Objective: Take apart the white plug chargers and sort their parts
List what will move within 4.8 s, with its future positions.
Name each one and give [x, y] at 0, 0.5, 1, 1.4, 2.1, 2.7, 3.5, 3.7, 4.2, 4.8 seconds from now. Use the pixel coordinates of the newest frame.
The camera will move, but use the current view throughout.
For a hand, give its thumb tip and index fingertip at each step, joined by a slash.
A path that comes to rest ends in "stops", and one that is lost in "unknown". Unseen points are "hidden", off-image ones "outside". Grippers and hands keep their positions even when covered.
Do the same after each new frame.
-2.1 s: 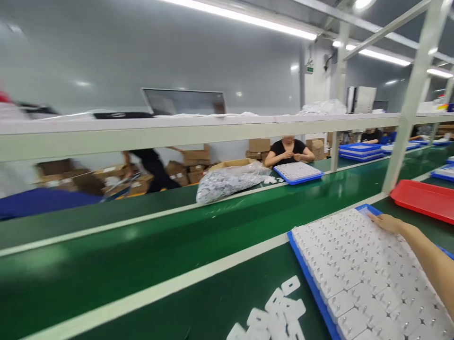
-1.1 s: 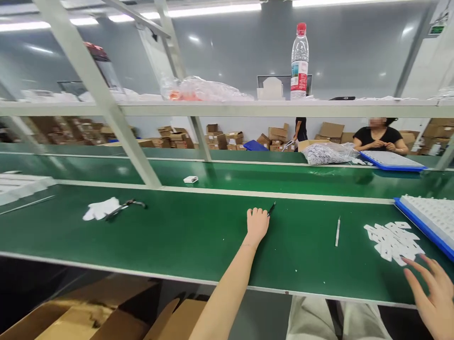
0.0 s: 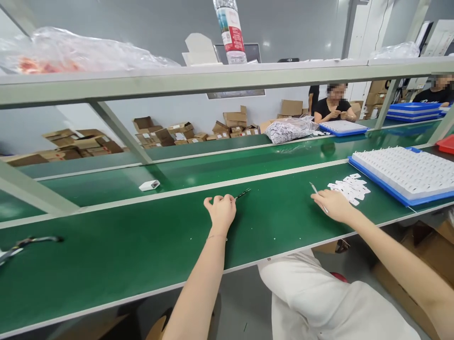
silver craft knife: [319, 197] [341, 213] hidden hidden [305, 184] [323, 184] [329, 187] [334, 190] [358, 222] [362, 229]
left hand: [232, 199]/[233, 202] [230, 201]/[230, 206] [231, 199]/[226, 203] [227, 190]/[228, 193] [310, 189]/[315, 198] [320, 187]/[321, 208] [328, 192]/[329, 213] [334, 196]/[331, 217] [366, 220]/[367, 231] [366, 235]/[365, 260]
right hand: [317, 201]/[314, 200] [336, 211]/[331, 206] unknown

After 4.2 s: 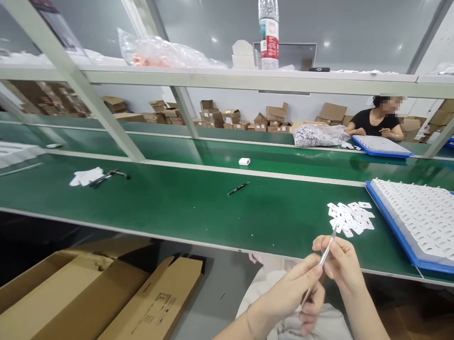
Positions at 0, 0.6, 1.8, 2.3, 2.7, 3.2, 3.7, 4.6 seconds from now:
silver craft knife: [321, 263] [323, 272] [343, 262] [327, 245] [259, 242] [260, 239] [251, 251] [253, 246]
left hand: [325, 265]/[327, 277] [315, 282]/[311, 307] unknown
right hand: [326, 241]/[319, 248] [326, 266]/[319, 283] [351, 245]/[349, 249] [322, 255]/[320, 242] [278, 247]/[262, 240] [270, 239]/[261, 236] [261, 249]/[250, 248] [262, 247]/[253, 244]

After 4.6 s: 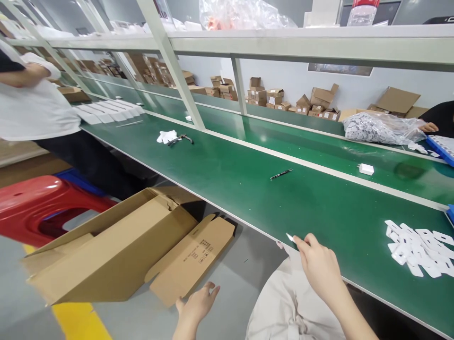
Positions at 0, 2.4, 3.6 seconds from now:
silver craft knife: [293, 241] [267, 199] [267, 199]
white plug charger: [366, 169] [356, 210] [332, 204]
left hand: [217, 285]/[218, 292] [347, 193]/[359, 207] [330, 190]/[335, 202]
right hand: [306, 248]/[295, 239] [359, 220]/[349, 196] [341, 207]/[336, 204]

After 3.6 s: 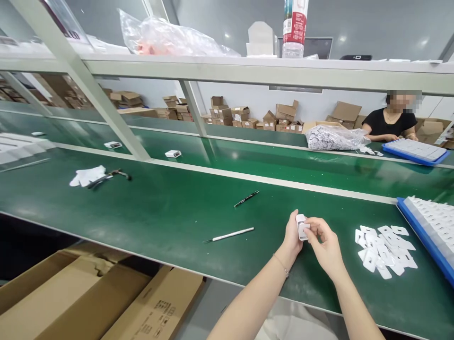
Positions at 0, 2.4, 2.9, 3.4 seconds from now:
right hand: [307, 230]/[304, 226] [285, 207]/[287, 216] [286, 209]/[286, 216] [291, 195]/[283, 201]

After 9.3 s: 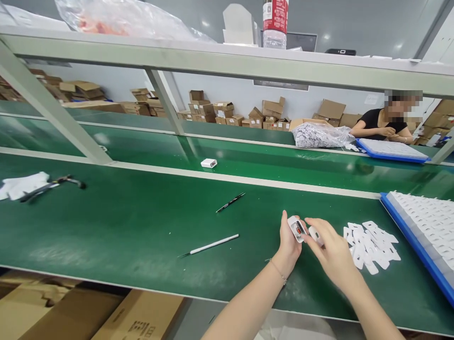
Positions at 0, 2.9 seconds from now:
white plug charger: [297, 229] [302, 238]
left hand: [286, 209]/[298, 222] [302, 210]/[309, 214]
right hand: [307, 236]/[302, 222] [285, 201]/[277, 212]

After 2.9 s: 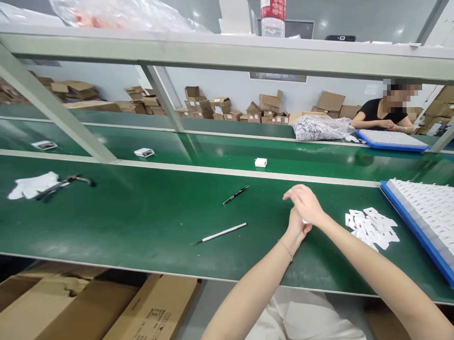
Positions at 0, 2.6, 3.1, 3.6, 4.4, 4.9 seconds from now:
white plug charger: [261, 162] [305, 165] [313, 194] [297, 203] [294, 210] [293, 214]
white charger cover plate: hidden hidden hidden hidden [336, 201] [294, 208]
right hand: [288, 188]/[281, 199] [305, 168]/[303, 163] [322, 196]/[305, 179] [357, 216]/[346, 209] [343, 204]/[336, 202] [301, 219]/[290, 215]

